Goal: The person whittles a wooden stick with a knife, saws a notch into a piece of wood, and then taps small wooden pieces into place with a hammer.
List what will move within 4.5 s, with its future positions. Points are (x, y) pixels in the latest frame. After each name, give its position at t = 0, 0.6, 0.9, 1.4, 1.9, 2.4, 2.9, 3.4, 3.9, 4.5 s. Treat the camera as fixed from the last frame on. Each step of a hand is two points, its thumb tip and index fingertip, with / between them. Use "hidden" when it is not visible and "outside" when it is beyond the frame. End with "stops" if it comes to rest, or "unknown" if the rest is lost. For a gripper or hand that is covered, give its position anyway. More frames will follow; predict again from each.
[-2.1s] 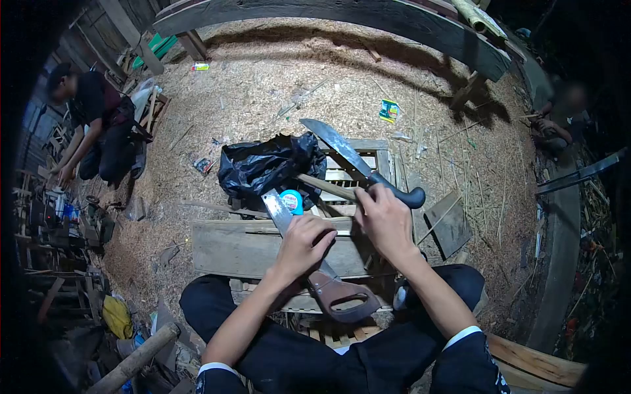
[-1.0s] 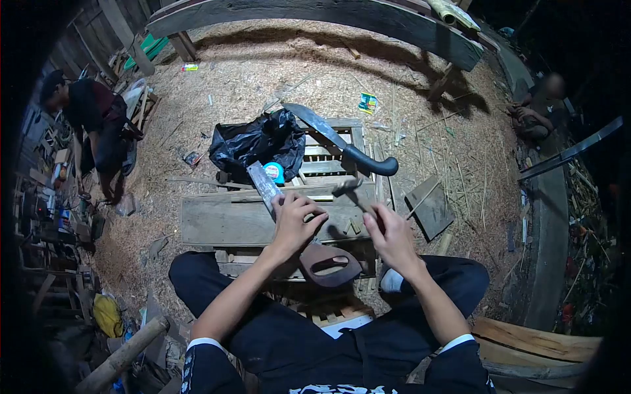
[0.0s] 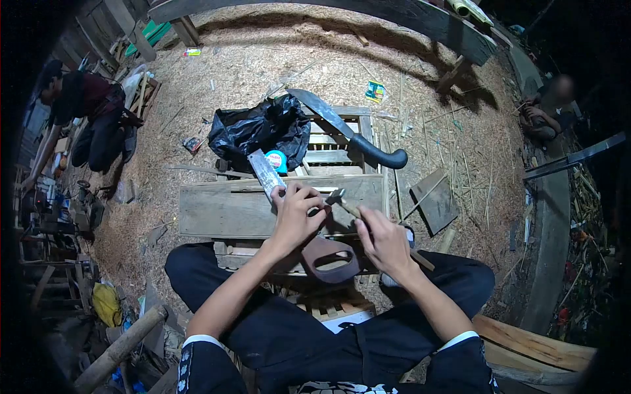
wooden-handled hammer: (375, 226) (375, 225) (375, 227) (375, 226) (385, 221) (390, 227) (382, 229) (393, 223) (394, 227) (401, 218)
hand saw with brown handle: (291, 214) (291, 214) (291, 214) (291, 214) (292, 216) (295, 220) (270, 225) (266, 233) (281, 227) (281, 227)
left hand: (325, 210)/(322, 206) (325, 209)/(321, 207) (327, 209)/(321, 205) (326, 209)/(321, 207) (334, 229)/(331, 223) (334, 258)/(347, 247) (303, 260)/(309, 253) (325, 244)/(325, 234) (346, 226)/(349, 217) (337, 224)/(344, 214)
right hand: (360, 219)/(362, 203) (360, 220)/(361, 205) (360, 222)/(361, 207) (360, 223)/(363, 206) (373, 213)/(376, 200) (377, 218)/(382, 204) (369, 219)/(374, 203) (388, 220)/(395, 201) (391, 222)/(386, 214) (380, 212)/(385, 209)

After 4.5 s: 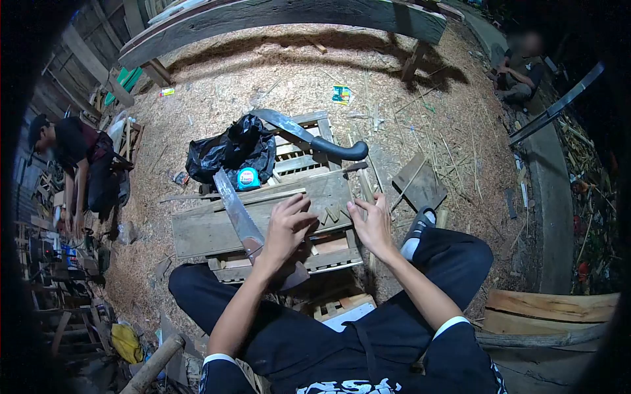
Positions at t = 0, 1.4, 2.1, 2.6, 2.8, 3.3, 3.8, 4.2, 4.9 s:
wooden-handled hammer: (373, 205) (391, 204) (374, 207) (367, 207) stops
small wooden piece: (323, 218) (323, 218) (341, 221) stops
left hand: (310, 222)/(314, 212) (324, 224)/(328, 213) (328, 223)/(330, 216) (330, 224)/(334, 215) (330, 224)/(334, 214) stops
right hand: (350, 203)/(356, 200) (369, 204)/(376, 194) (343, 228)/(351, 209) (338, 227)/(342, 210) stops

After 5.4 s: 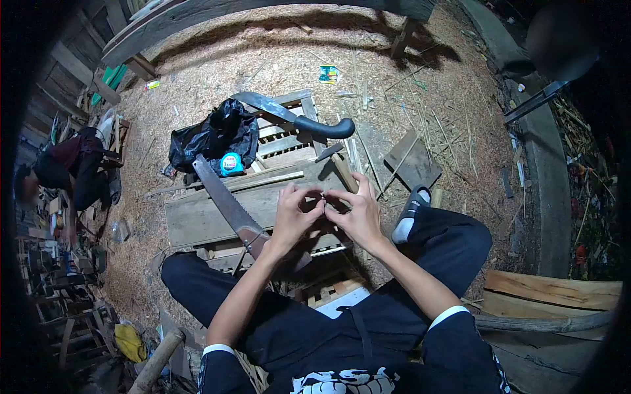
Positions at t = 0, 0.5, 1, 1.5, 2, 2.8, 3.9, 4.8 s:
right hand: (328, 208)/(331, 190) (328, 207)/(331, 190) (327, 208)/(330, 191) (328, 208)/(330, 191) (342, 202)/(344, 187) (328, 200)/(332, 191) unknown

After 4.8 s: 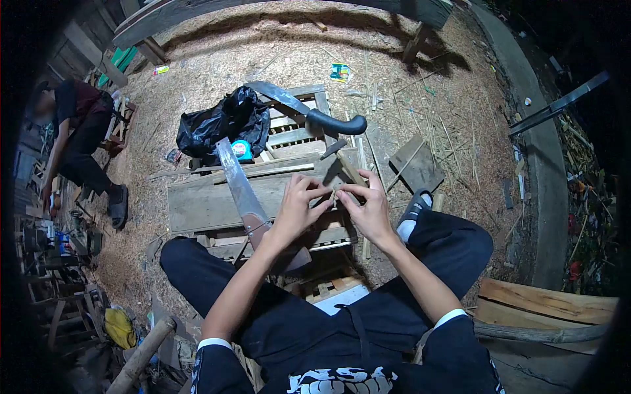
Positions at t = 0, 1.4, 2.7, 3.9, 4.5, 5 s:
wooden-handled hammer: (359, 183) (354, 185) (369, 181) (385, 215) stops
right hand: (340, 193)/(343, 185) (335, 194)/(338, 185) (353, 180)/(356, 161) (356, 206)/(350, 184) (359, 202)/(354, 182) (356, 206)/(350, 185)

